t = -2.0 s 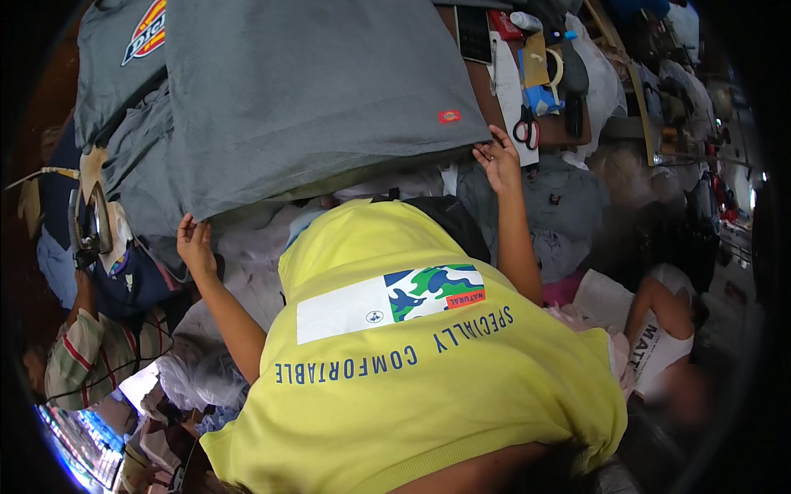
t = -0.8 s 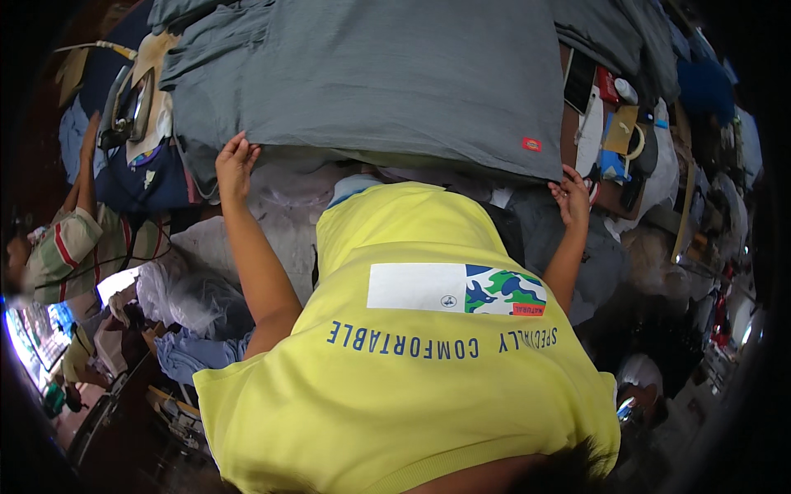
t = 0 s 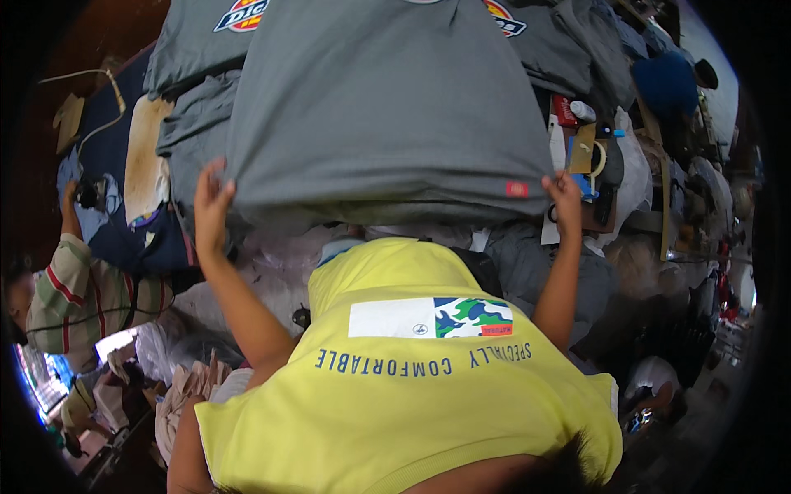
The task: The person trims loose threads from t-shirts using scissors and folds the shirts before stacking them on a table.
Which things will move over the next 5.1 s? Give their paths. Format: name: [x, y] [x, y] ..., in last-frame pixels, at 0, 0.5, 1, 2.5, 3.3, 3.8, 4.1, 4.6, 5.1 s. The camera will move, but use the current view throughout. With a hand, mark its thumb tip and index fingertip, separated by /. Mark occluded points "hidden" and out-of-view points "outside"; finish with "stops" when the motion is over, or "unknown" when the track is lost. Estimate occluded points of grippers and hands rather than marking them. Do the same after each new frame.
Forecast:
grey Dickies sleeveless shirt: [389, 111] [384, 127] [375, 151] [379, 240] [402, 224] [398, 230] [418, 223] [387, 185] [386, 166]
left hand: [238, 188]/[230, 166] [271, 154]/[251, 148] [251, 208]/[238, 202] [307, 258]/[303, 256] [249, 179]/[271, 174] [229, 212]/[242, 196] [268, 247]/[300, 231] [182, 124]/[210, 118] [263, 61]/[295, 70]
right hand: [540, 183]/[544, 183] [495, 173]/[504, 169] [508, 226]/[515, 218] [456, 249]/[452, 250] [540, 225]/[534, 217] [562, 223]/[529, 208] [567, 226]/[548, 195] [591, 135]/[572, 117] [506, 75]/[479, 82]

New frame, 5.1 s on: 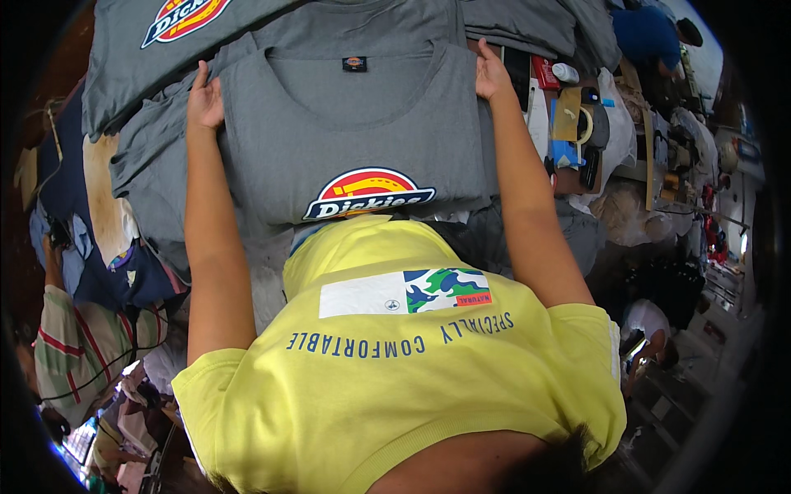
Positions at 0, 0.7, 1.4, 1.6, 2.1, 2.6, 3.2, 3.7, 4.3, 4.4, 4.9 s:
grey Dickies sleeveless shirt: [358, 154] [360, 153] [384, 121] [390, 130] [404, 164] [405, 269] [362, 137] [385, 141] [388, 141] [382, 141] [377, 142]
left hand: [203, 65]/[242, 66] [219, 48]/[257, 53] [378, 130]/[389, 133] [374, 171]/[395, 129] [385, 236]/[409, 154] [111, 273]/[149, 238] [239, 42]/[225, 41] [416, 28]/[407, 38] [334, 1]/[369, 14] [294, 27]/[332, 34] [278, 41]/[323, 32]
right hand: [482, 40]/[451, 48] [484, 30]/[443, 47] [426, 124]/[394, 141] [423, 171]/[380, 160] [430, 232]/[379, 164] [640, 178]/[598, 163] [496, 94]/[485, 103] [472, 204]/[485, 194] [469, 214]/[465, 202] [462, 217]/[456, 207] [460, 217]/[466, 214]

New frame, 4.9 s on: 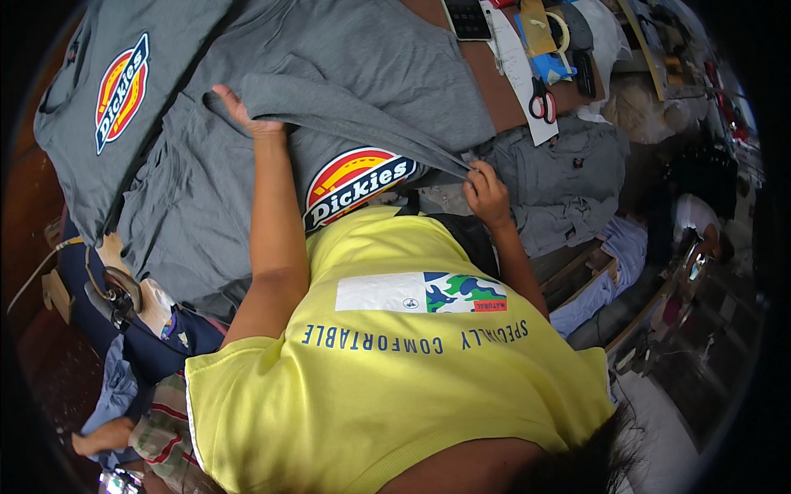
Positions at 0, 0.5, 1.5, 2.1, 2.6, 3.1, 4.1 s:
grey Dickies sleeveless shirt: [352, 142] [362, 129] [314, 158] [325, 155] [326, 157] [325, 158] [333, 158]
left hand: [213, 94]/[252, 61] outside [318, 248]/[306, 242] [295, 246]/[287, 244] [281, 258]/[274, 260] [292, 254]/[288, 248] [231, 277]/[220, 278]
right hand: [468, 180]/[472, 176] [512, 142]/[524, 136] [256, 10]/[238, 34] [337, 101]/[312, 83] [330, 62]/[317, 62] [330, 63]/[317, 61] [386, 41]/[383, 20]

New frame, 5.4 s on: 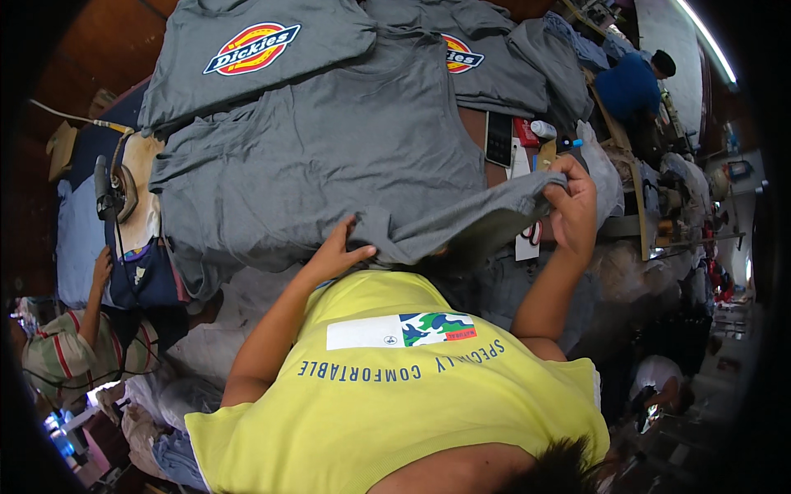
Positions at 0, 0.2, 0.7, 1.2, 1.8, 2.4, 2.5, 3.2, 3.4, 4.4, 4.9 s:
grey Dickies sleeveless shirt: [451, 232] [463, 243] [421, 229] [417, 256] [410, 293] [381, 177] [379, 184] [392, 130] [414, 103] [373, 217] [377, 208]
left hand: [372, 252]/[350, 216] [372, 248]/[366, 239] [188, 92]/[243, 76] unknown
right hand: [543, 186]/[552, 177] [581, 214]/[591, 201] [649, 141]/[642, 130] [702, 57]/[699, 47] [626, 366]/[622, 366] [500, 218]/[489, 208] [497, 216]/[491, 204] [647, 140]/[648, 124] [658, 111]/[654, 84] [501, 258]/[506, 240] [500, 223]/[506, 210]

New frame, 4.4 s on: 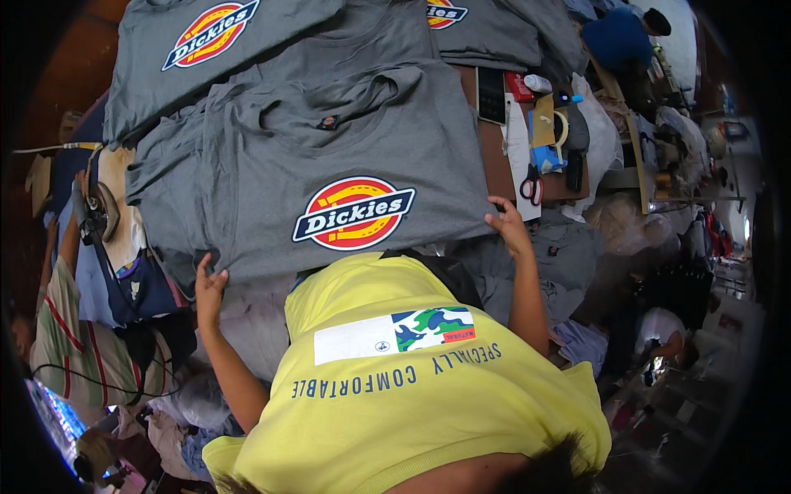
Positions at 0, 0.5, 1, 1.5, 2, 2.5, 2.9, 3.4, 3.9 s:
left hand: [222, 270]/[209, 253] [206, 212]/[197, 201] [233, 106]/[226, 108] [234, 109]/[227, 112] [260, 114]/[245, 116] [256, 105]/[245, 109] stops
right hand: [487, 216]/[491, 196] [482, 179]/[488, 164] [402, 106]/[410, 83] unknown

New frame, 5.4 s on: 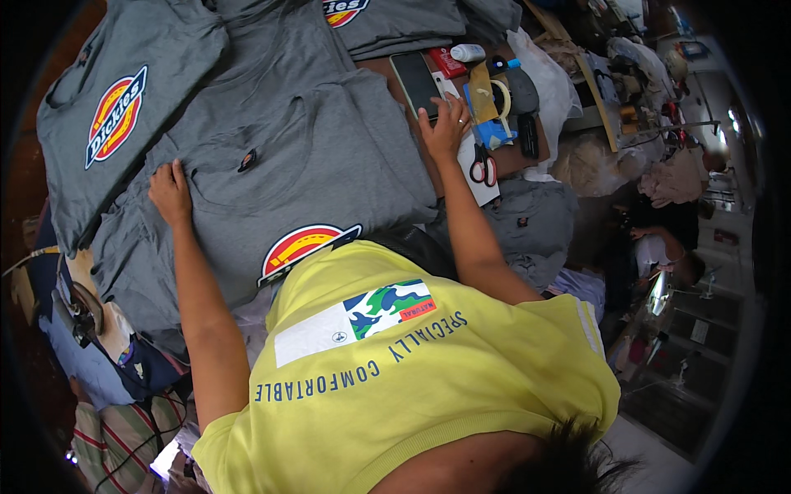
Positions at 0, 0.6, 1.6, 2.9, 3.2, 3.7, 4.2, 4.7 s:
grey Dickies sleeveless shirt: [294, 198] [294, 198] [294, 198] [289, 188] [289, 189] [293, 191] [291, 214] [257, 205]
left hand: [178, 162]/[173, 168] [177, 162]/[172, 169] [180, 161]/[172, 168] [211, 322]/[212, 315] [233, 316]/[225, 315] [237, 316]/[224, 313] [169, 348]/[174, 346] [43, 329]/[47, 320]
right hand: [421, 113]/[434, 100] [421, 114]/[432, 106] [406, 105]/[415, 86] [422, 78]/[433, 65] [421, 155]/[430, 153] [417, 223]/[423, 211] [467, 196]/[461, 192] [570, 63]/[563, 49]

